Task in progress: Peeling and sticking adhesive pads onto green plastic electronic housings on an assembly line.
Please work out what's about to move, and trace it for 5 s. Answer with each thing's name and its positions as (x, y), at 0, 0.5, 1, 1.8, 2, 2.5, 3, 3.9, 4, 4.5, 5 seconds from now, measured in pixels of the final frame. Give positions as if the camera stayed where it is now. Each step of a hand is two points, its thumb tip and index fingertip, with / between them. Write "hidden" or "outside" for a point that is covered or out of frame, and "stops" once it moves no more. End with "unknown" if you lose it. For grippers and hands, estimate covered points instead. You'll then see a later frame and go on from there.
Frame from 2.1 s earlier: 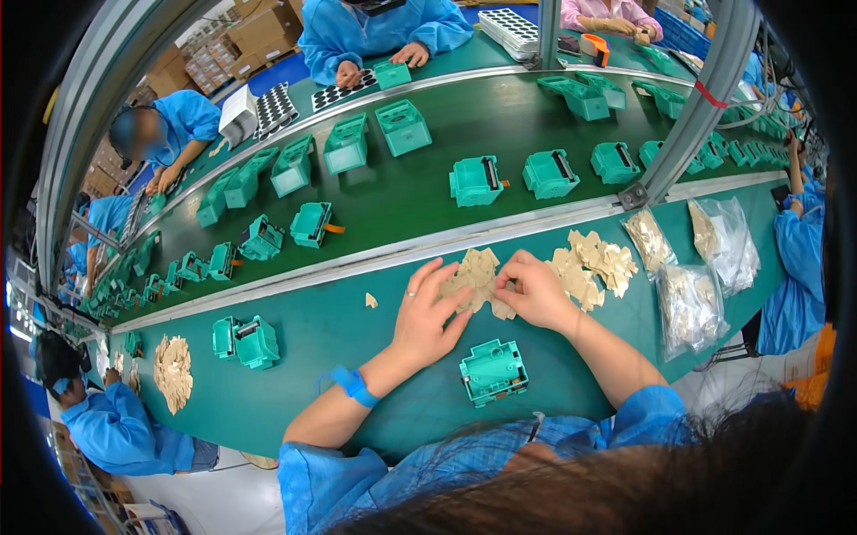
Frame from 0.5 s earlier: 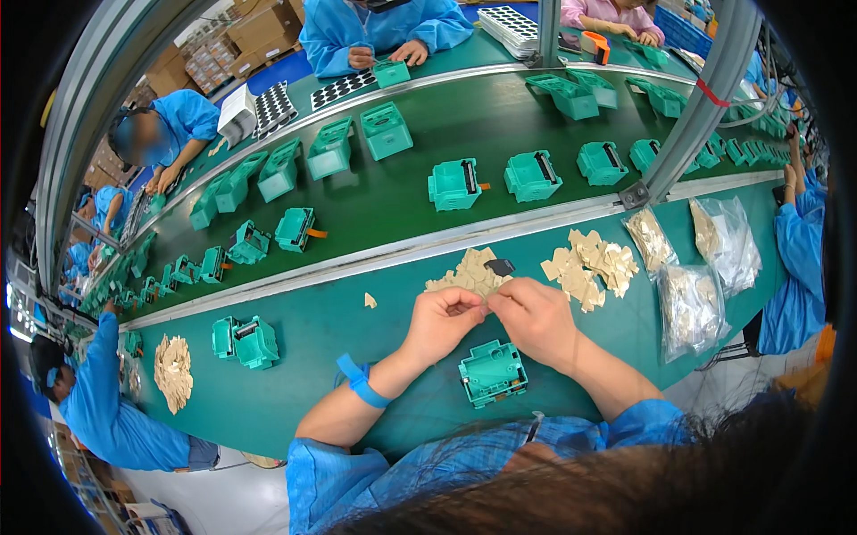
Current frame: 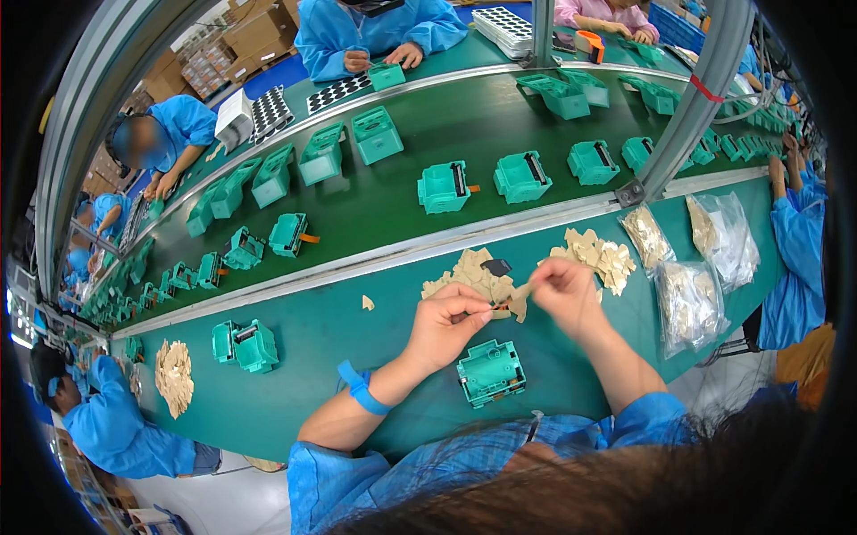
green plastic housing: (491, 372) (491, 372) (491, 372) (491, 372) (491, 372) (491, 372) (520, 372) (535, 370) (535, 369) (536, 365) (529, 354)
black adhesive pad with tan backing: (497, 310) (508, 305) (504, 309) (516, 309) (515, 312) (535, 329) (557, 329) (555, 336) (555, 336) (542, 333) (545, 332)
left hand: (486, 315)/(488, 310) (493, 317)/(495, 309) (500, 326)/(500, 319) (506, 326)/(507, 321) (508, 329)/(512, 323) (518, 319)/(513, 316) (519, 383)/(523, 350) (532, 379)/(526, 348) (532, 379)/(527, 347) (533, 377)/(530, 341) (527, 370)/(532, 334)
right hand: (532, 290)/(532, 289) (515, 317)/(521, 313) (514, 324)/(516, 317) (519, 326)/(523, 320) (524, 325)/(528, 321) (575, 295)/(578, 280) (543, 332)/(550, 327) (543, 335)/(550, 331) (543, 336)/(549, 332) (546, 329)/(551, 326) (552, 323)/(564, 328)

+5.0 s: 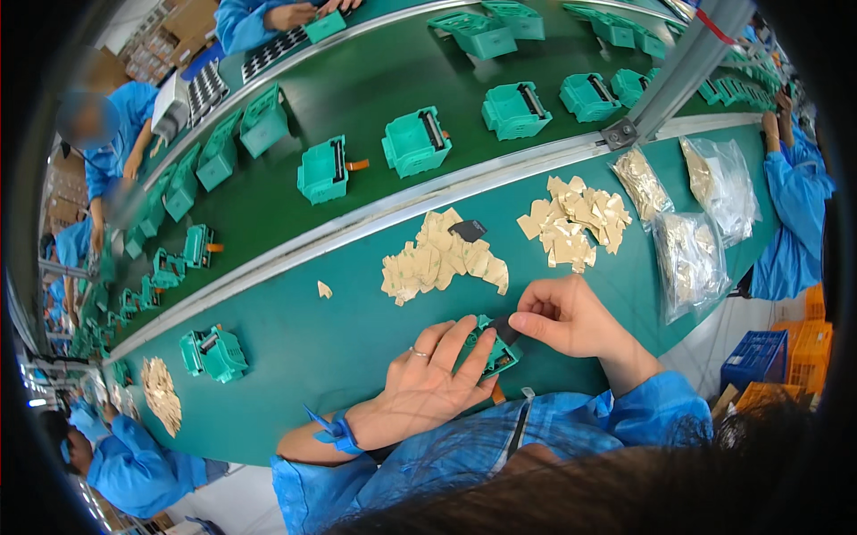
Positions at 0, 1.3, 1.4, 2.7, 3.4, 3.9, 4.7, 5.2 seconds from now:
green plastic housing: (490, 348) (518, 341) (516, 340) (202, 225) stops
green plastic housing: (416, 142) (416, 142) (416, 142) (384, 151) (474, 361) stops
black adhesive pad with tan backing: (505, 329) (490, 349) (490, 349) hidden hidden hidden hidden hidden
black adhesive pad with tan backing: hidden hidden hidden (503, 272) (499, 277) (492, 287) (487, 286) (490, 294)
left hand: (487, 373)/(488, 335) (490, 385)/(482, 352) (490, 383)/(483, 351) (377, 186)/(371, 164) (491, 315)/(476, 298) (477, 291)/(481, 283) (474, 303)/(481, 296) (480, 306)/(485, 301)
right hand: (513, 318)/(530, 320) (506, 347)/(527, 344) (506, 344)/(528, 342) (521, 303)/(526, 296) (499, 272)/(512, 267) (485, 304)/(498, 297) (507, 309)/(505, 299) (510, 311)/(508, 298)

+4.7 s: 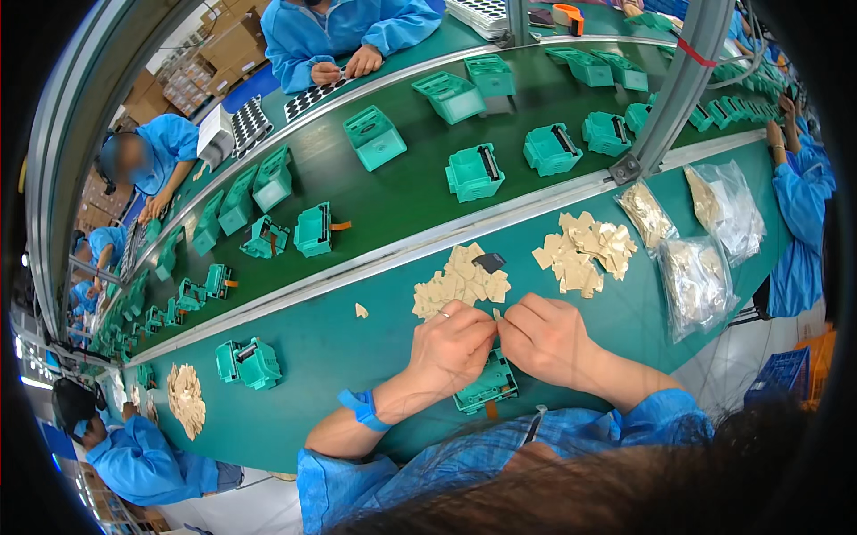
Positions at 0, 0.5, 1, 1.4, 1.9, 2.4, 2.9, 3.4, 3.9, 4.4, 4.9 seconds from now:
green plastic housing: (485, 381) (485, 381) (485, 381) (485, 381) (485, 381) (485, 381) (485, 381) (485, 381) (493, 371) (504, 364) (502, 362)
black adhesive pad with tan backing: (497, 316) (500, 324) (503, 316) (507, 322) (503, 316) (499, 329) (502, 334) (502, 343) (533, 338) (532, 347) (531, 347)
left hand: (486, 331)/(492, 325) (491, 335)/(495, 330) (494, 322)/(495, 310) (495, 329)/(496, 323) (492, 328)/(493, 321) (499, 348)/(498, 340) (501, 354)/(499, 345) (492, 334)/(475, 315) (490, 397)/(495, 359) (501, 398)/(496, 358) (501, 394)/(499, 353)
right hand: (515, 337)/(512, 328) (518, 339)/(515, 326) (568, 277)/(569, 279) (514, 327)/(515, 326) (514, 322)/(522, 318) (511, 341)/(511, 336) (518, 343)/(522, 344) (544, 310)/(543, 287) (517, 340)/(527, 338) stops

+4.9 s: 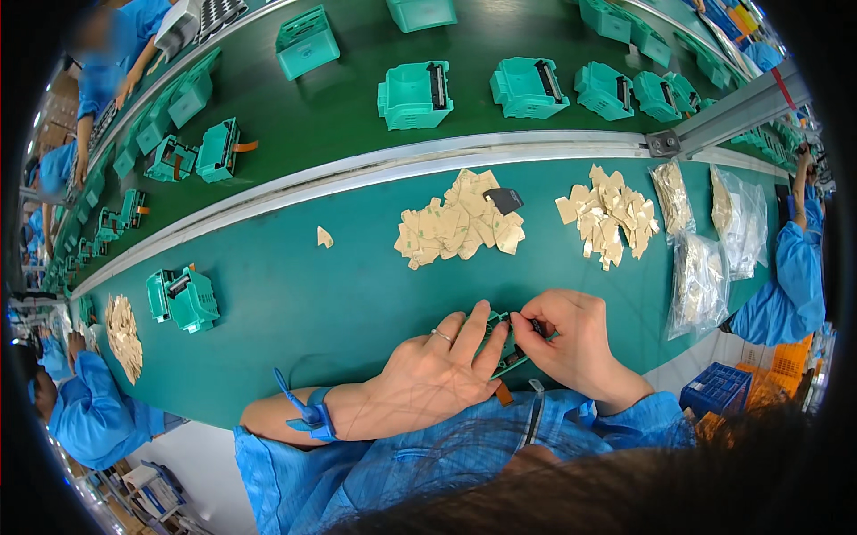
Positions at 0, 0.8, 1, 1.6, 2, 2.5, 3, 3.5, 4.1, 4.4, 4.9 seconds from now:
green plastic housing: (503, 344) (520, 333) (522, 334) (530, 344) (531, 344) (435, 217) (278, 114) (185, 163) stops
green plastic housing: (529, 87) (529, 87) (529, 87) (529, 87) (529, 87) (529, 87) (529, 87) (465, 229) (479, 344) stops
black adhesive pad with tan backing: (537, 326) (530, 327) (530, 340) (524, 350) (520, 349) hidden hidden hidden hidden hidden hidden
black adhesive pad with tan backing: (503, 199) (503, 199) (503, 199) (503, 199) (503, 199) (503, 199) (503, 199) (503, 196) (502, 193) (498, 193) (504, 223)
left hand: (488, 375)/(495, 326) (481, 357)/(504, 316) (481, 353)/(498, 328) (484, 362)/(500, 344) (483, 360)/(493, 346) (404, 240)/(376, 201) (289, 132)/(242, 111) (443, 268)/(431, 237) (482, 349)/(496, 283) (471, 254)/(474, 235) (486, 247)/(492, 233)
right hand: (517, 317)/(531, 322) (531, 311)/(534, 309) (539, 331)/(535, 319) (534, 339)/(554, 330) (532, 341)/(550, 331) (564, 307)/(583, 289) (537, 244)/(547, 242) (469, 230)/(460, 216) (511, 209)/(511, 189) (508, 194)/(513, 179) (508, 217)/(523, 212)

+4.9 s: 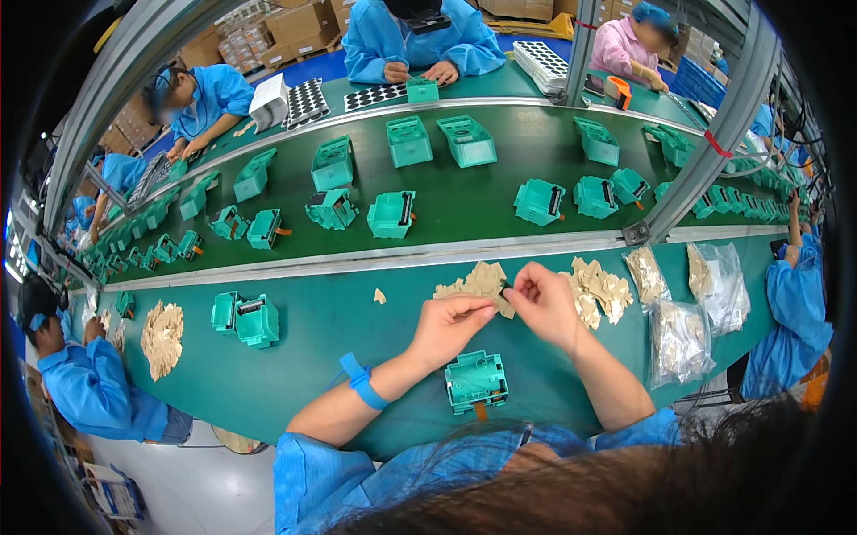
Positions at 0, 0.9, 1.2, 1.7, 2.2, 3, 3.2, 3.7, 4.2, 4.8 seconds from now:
black adhesive pad with tan backing: (503, 300) (499, 322) (500, 323) (497, 322) hidden hidden hidden (506, 331) stops
left hand: (488, 313)/(494, 305) (497, 332)/(498, 327) (493, 332)/(497, 327) (489, 331)/(492, 326) (488, 339)/(490, 335) (477, 342)/(481, 339) (484, 344)/(486, 341) (499, 344)/(502, 339) (500, 350)/(503, 345) (497, 341)/(501, 333)
right hand: (506, 294)/(517, 291) (514, 328)/(513, 322) (515, 333)/(511, 324) (512, 338)/(506, 324) (506, 343)/(506, 335) (501, 353)/(505, 349) (513, 340)/(515, 336) (515, 345)/(517, 338) (514, 352)/(517, 346) (551, 325)/(553, 322)

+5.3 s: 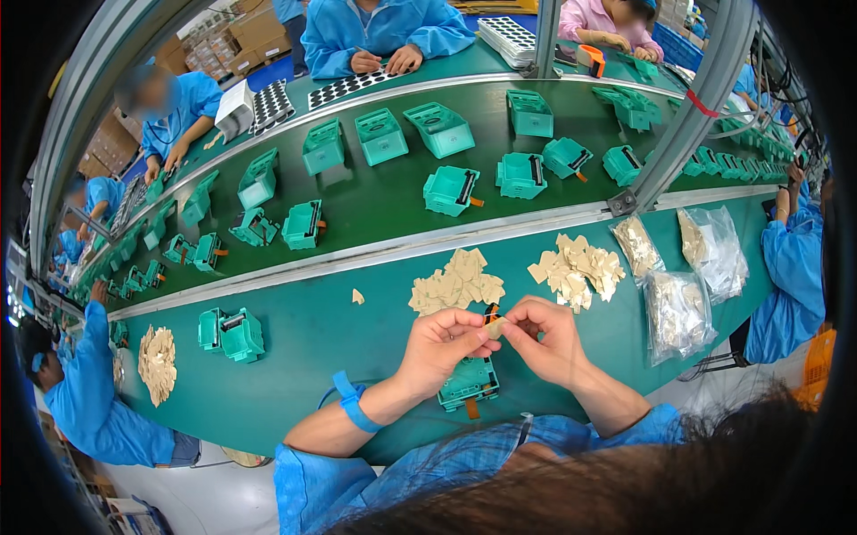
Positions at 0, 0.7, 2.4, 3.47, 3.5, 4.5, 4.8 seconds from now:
green plastic housing: (467, 383) (467, 383) (467, 383) (478, 369) (479, 369) (491, 370) (492, 369)
black adhesive pad with tan backing: (494, 324) (490, 327) (492, 337) (519, 337) (518, 338) (513, 349) (502, 348)
left hand: (481, 333)/(484, 323) (485, 347)/(487, 340) (488, 351)/(487, 348) (473, 385)/(477, 355) (475, 389)/(478, 358) (490, 393)/(487, 357) (488, 393)/(488, 352)
right hand: (502, 334)/(508, 327) (496, 341)/(500, 335) (506, 351)/(505, 346) (505, 343)/(514, 339) (505, 344)/(513, 340) stops

